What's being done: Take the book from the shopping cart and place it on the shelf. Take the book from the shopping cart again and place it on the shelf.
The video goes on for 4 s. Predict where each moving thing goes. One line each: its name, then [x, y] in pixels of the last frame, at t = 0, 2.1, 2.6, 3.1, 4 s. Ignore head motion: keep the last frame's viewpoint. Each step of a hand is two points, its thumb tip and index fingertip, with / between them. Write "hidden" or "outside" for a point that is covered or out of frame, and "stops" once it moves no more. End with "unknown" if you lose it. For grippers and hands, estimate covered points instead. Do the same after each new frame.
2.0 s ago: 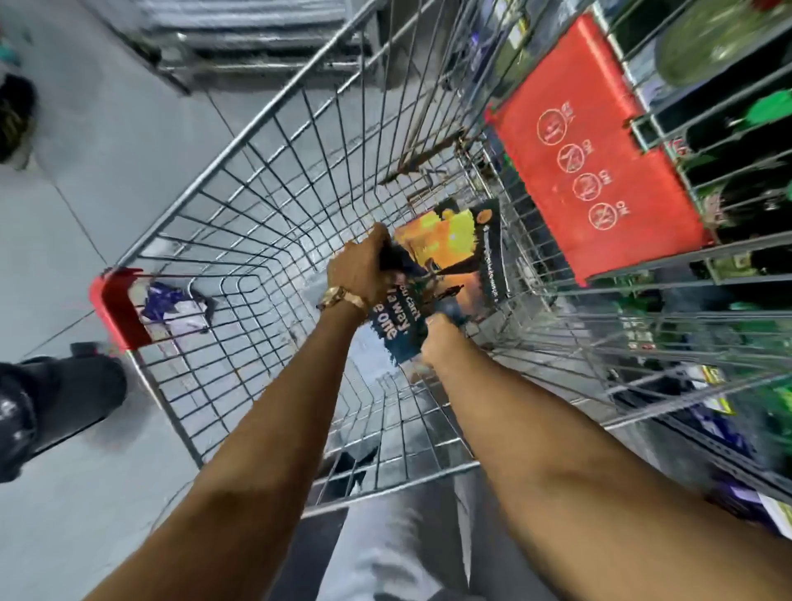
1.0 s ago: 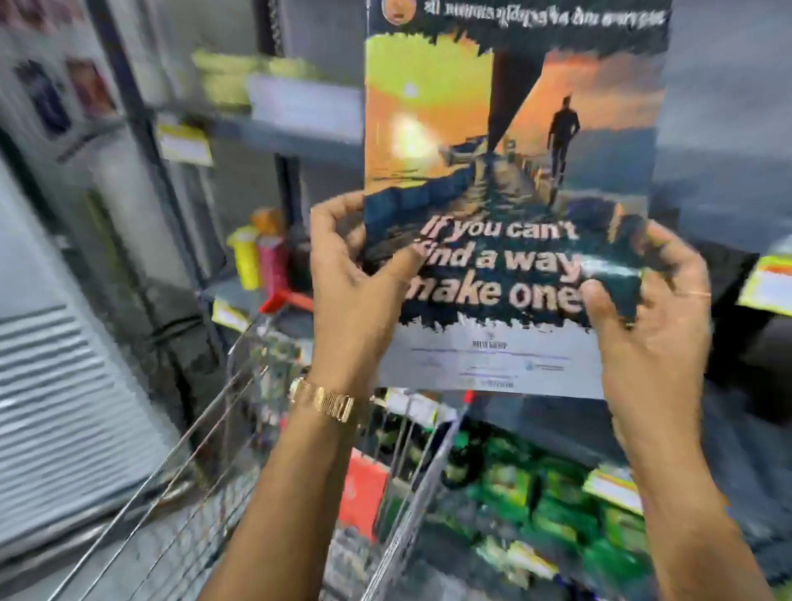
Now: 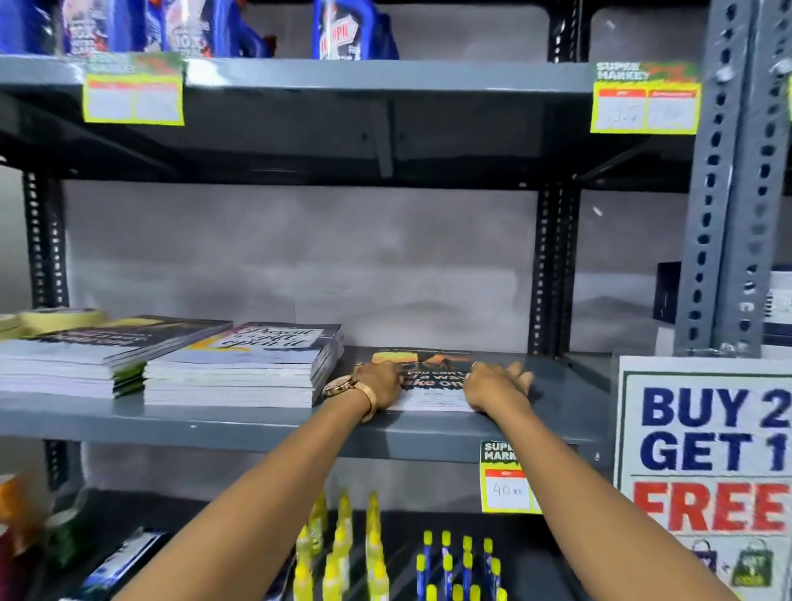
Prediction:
sunset cover book ("If you can't find a way"): hidden outside outside outside [441, 353]

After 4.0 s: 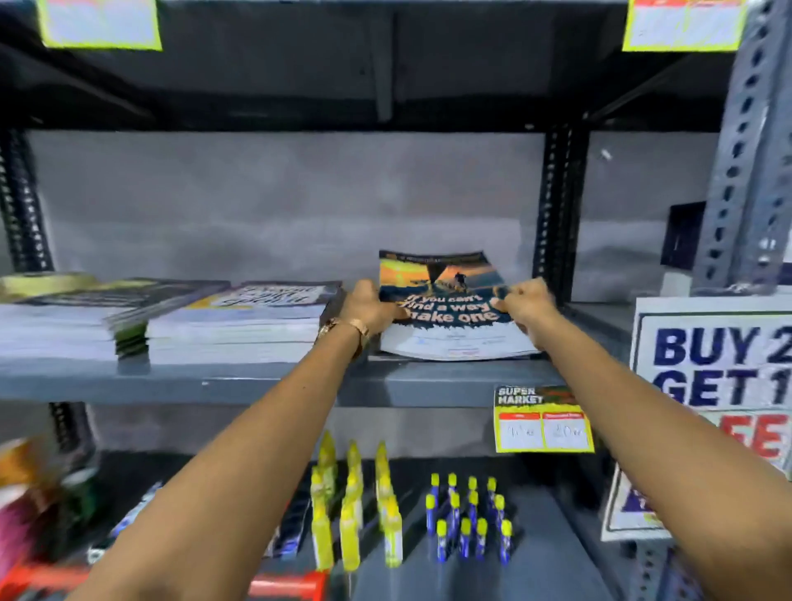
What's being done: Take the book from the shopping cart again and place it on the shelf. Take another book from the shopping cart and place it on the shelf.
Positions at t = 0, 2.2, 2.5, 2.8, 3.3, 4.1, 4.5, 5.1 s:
sunset cover book ("If you can't find a way"): [445, 307] hidden hidden hidden hidden [355, 389] hidden hidden
colourful book ("Present is a gift"): hidden hidden outside outside outside outside [354, 392] [427, 317]
left hand: [409, 317]/[393, 309] outside outside outside outside outside [318, 412]/[254, 342] [406, 325]/[384, 287]
right hand: [492, 306]/[505, 305] outside outside outside outside [265, 582]/[278, 525] [438, 370]/[440, 350] [478, 312]/[482, 302]

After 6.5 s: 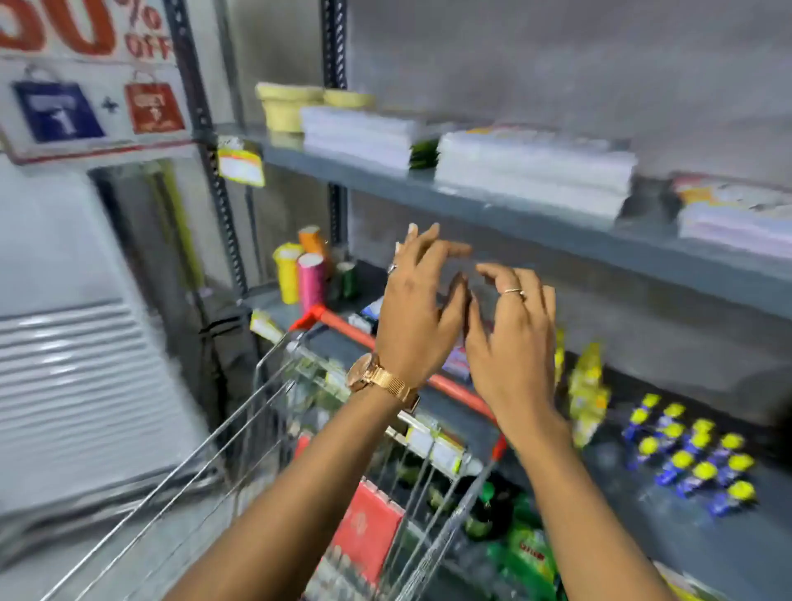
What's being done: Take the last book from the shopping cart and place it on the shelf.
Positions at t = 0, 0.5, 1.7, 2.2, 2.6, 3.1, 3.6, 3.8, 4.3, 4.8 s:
colourful book ("Present is a gift"): outside outside outside [236, 541] [381, 412] outside outside outside outside outside
left hand: [442, 289]/[450, 268] [234, 593]/[235, 560] outside/[203, 599] [194, 547]/[162, 507] [320, 438]/[296, 412] outside outside/[762, 145] outside/[745, 168] outside/[763, 196] [778, 214]/[741, 182]
right hand: [459, 304]/[465, 278] [252, 588]/[244, 589] outside [262, 581]/[277, 592] [456, 462]/[483, 408] outside outside outside outside outside

